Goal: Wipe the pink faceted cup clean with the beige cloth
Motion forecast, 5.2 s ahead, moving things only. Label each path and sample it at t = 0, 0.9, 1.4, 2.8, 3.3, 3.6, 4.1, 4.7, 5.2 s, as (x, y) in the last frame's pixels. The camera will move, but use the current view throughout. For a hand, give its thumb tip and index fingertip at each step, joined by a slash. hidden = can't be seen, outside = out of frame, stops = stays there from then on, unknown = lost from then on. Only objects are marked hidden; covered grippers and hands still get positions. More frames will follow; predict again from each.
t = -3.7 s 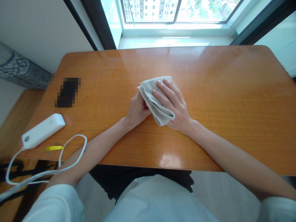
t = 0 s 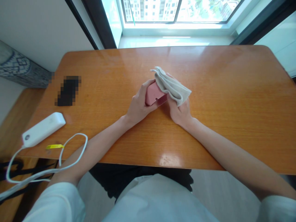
pink faceted cup: (156, 94) (156, 94) (157, 93) (157, 93) (154, 95) (158, 93) (156, 94) (150, 98) (155, 94)
beige cloth: (172, 87) (172, 88) (176, 84) (175, 86) (167, 93) (175, 85) (173, 90) (163, 95) (171, 88)
right hand: (166, 99)/(160, 82) (166, 100)/(161, 83) (169, 96)/(163, 80) (168, 96)/(162, 82) (165, 104)/(159, 85) (169, 96)/(162, 81) (167, 99)/(160, 83) (164, 105)/(158, 87) (167, 100)/(162, 82)

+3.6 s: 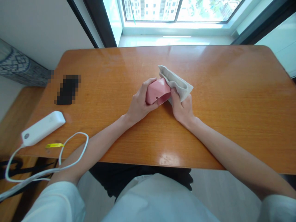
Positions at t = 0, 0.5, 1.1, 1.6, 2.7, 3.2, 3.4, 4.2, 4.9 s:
pink faceted cup: (158, 92) (156, 93) (150, 97) (156, 93) (156, 93) (153, 95) (159, 91) (160, 91) (154, 96)
beige cloth: (176, 84) (174, 89) (164, 94) (172, 87) (173, 87) (168, 91) (176, 81) (177, 82) (166, 90)
left hand: (163, 102)/(155, 81) (163, 102)/(155, 81) (162, 103)/(154, 82) (162, 102)/(155, 81) (162, 102)/(155, 80) (162, 102)/(155, 80) (162, 101)/(155, 79) (161, 103)/(156, 83) (164, 104)/(156, 87)
right hand: (170, 95)/(163, 80) (168, 99)/(161, 82) (165, 104)/(159, 86) (168, 99)/(163, 81) (168, 96)/(163, 79) (166, 100)/(162, 80) (173, 88)/(165, 79) (175, 89)/(167, 77) (164, 100)/(160, 83)

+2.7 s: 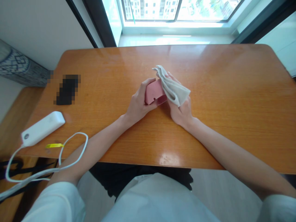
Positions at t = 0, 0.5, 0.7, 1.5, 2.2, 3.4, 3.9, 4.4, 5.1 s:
pink faceted cup: (156, 93) (153, 94) (158, 91) (160, 91) (154, 96) (161, 93) (158, 96) (152, 99) (159, 94)
beige cloth: (173, 87) (168, 91) (176, 81) (177, 81) (166, 89) (178, 80) (173, 88) (164, 95) (176, 85)
left hand: (162, 101)/(155, 80) (162, 102)/(154, 79) (161, 101)/(155, 79) (161, 103)/(156, 82) (164, 104)/(156, 87) stops
right hand: (168, 96)/(163, 79) (166, 100)/(162, 80) (172, 88)/(164, 79) (175, 88)/(167, 77) (164, 100)/(159, 83) (176, 88)/(167, 79) (168, 98)/(163, 82) (163, 105)/(157, 85) (169, 98)/(162, 80)

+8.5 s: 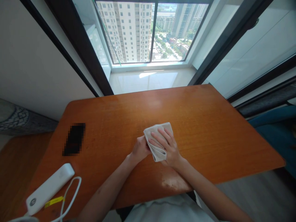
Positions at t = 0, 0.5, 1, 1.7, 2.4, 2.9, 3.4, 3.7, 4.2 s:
pink faceted cup: hidden (150, 145) (155, 140) (153, 142) (153, 142) (153, 141) (153, 141) hidden hidden
beige cloth: (158, 141) (158, 139) (161, 132) (158, 136) (154, 138) (158, 135) (159, 138) (153, 142) (152, 143)
left hand: (155, 147)/(153, 141) (154, 145)/(154, 140) (156, 145)/(155, 134) (160, 147)/(157, 135) unknown
right hand: (157, 151)/(151, 138) (157, 150)/(151, 138) (160, 142)/(155, 131) (158, 147)/(153, 131) (154, 147)/(148, 135) (158, 144)/(153, 133) (158, 148)/(152, 136) (155, 152)/(149, 140) (154, 152)/(147, 145)

